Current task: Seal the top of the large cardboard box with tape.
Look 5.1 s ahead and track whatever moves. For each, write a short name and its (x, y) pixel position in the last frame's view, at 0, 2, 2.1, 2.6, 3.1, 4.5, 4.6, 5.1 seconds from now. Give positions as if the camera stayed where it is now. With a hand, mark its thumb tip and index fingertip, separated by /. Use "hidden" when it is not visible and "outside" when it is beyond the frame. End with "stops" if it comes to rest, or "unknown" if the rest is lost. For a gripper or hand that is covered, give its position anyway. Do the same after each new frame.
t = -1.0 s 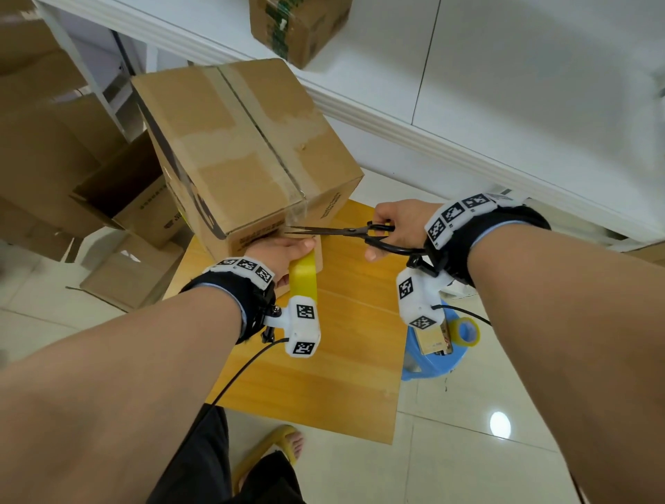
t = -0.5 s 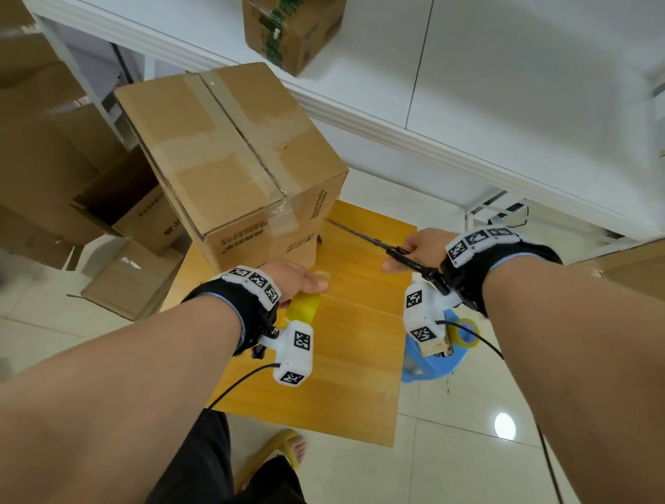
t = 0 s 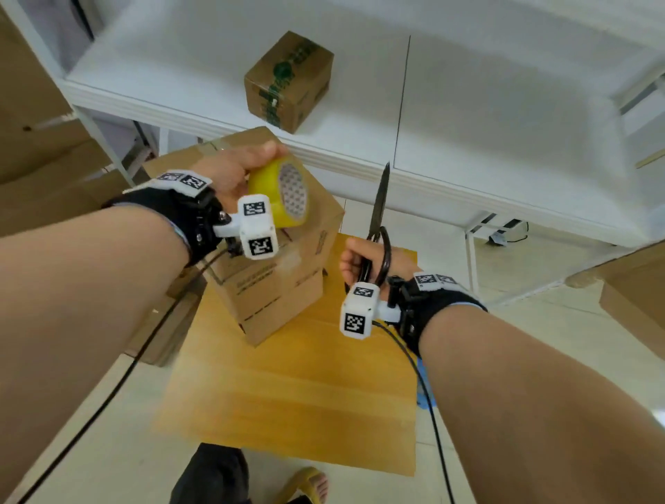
yellow tape roll: (281, 192) (270, 187) (274, 180) (270, 174) (272, 190) (324, 261) (323, 270) (320, 288)
black scissors: (377, 231) (303, 130) (304, 132) (274, 122) (277, 143) (327, 210) (327, 221) (323, 231)
left hand: (277, 151)/(289, 158) (228, 119)/(224, 140) (225, 110)/(218, 129) (213, 140)/(208, 141) (219, 148)/(201, 132) (251, 169)/(235, 149) (254, 172)/(235, 149) (267, 185)/(238, 151)
right hand: (344, 244)/(344, 258) (290, 170)/(282, 177) (289, 172)/(287, 180) (242, 150)/(283, 174) (246, 173)/(287, 186) (298, 229)/(324, 246) (297, 239)/(323, 255) (300, 259)/(328, 257)

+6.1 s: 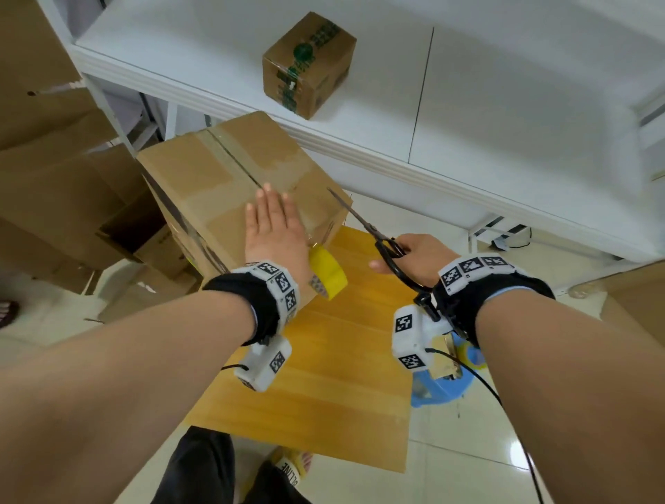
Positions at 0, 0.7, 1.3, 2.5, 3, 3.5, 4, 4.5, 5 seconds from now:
yellow tape roll: (326, 272) (308, 278) (308, 271) (320, 295) (311, 298) (310, 298) (310, 306) (311, 304) (307, 330)
black scissors: (382, 242) (384, 273) (366, 262) (302, 214) (302, 215) (389, 280) (358, 277) (357, 272) (373, 292)
left hand: (301, 242)/(286, 192) (299, 268)/(298, 249) (295, 253)/(281, 271) (310, 255)/(309, 277) (288, 271)/(277, 265) (307, 280)/(302, 280) (303, 287)/(303, 285) (306, 280)/(299, 284) (304, 308)/(304, 302)
right hand: (367, 262)/(394, 264) (371, 293)/(397, 288) (356, 283)/(384, 277) (311, 250)/(303, 239) (310, 252)/(302, 239) (389, 308)/(401, 296) (352, 302)/(370, 286) (355, 294)/(372, 281) (368, 308)/(397, 302)

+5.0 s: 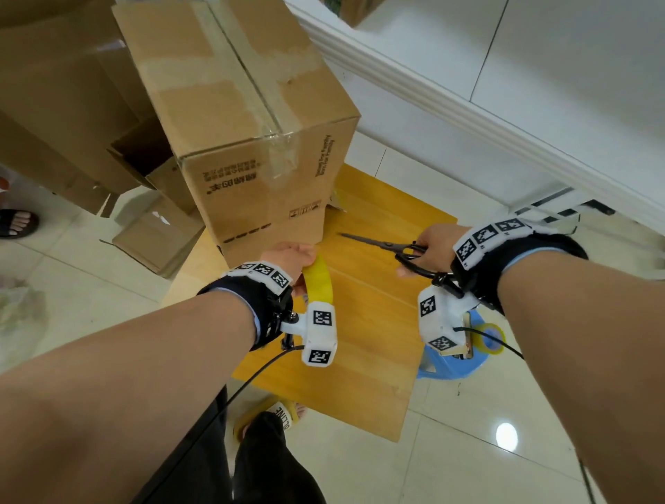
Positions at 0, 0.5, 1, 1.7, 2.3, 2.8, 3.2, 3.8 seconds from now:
yellow tape roll: (317, 282) (348, 269) (380, 286) stops
black scissors: (400, 250) (406, 284) (404, 308) (398, 309) stops
left hand: (317, 258)/(318, 251) (355, 259)/(361, 249) (383, 288)/(396, 265) (417, 244)/(424, 223) (257, 0)/outside (211, 53)/(172, 14) (213, 54)/(187, 33) (224, 21)/(194, 24)
right hand: (391, 268)/(426, 267) (405, 307)/(422, 310) (407, 330)/(409, 329) (434, 284)/(439, 291) (325, 126)/(315, 134) (291, 153)/(271, 154) (304, 159)/(293, 155) (350, 125)/(331, 155)

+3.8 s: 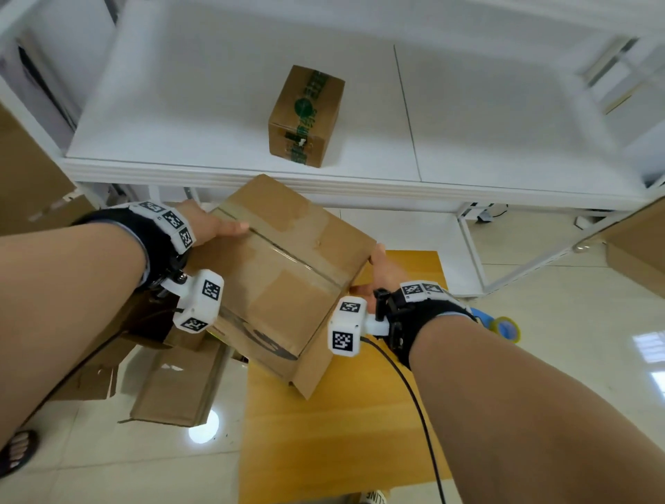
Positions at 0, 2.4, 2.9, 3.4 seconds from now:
large cardboard box: (286, 279) (298, 276) (303, 273) (309, 270)
left hand: (260, 225)/(210, 221) (225, 296)/(198, 295) unknown
right hand: (365, 247)/(357, 271) (408, 269)/(399, 259) unknown

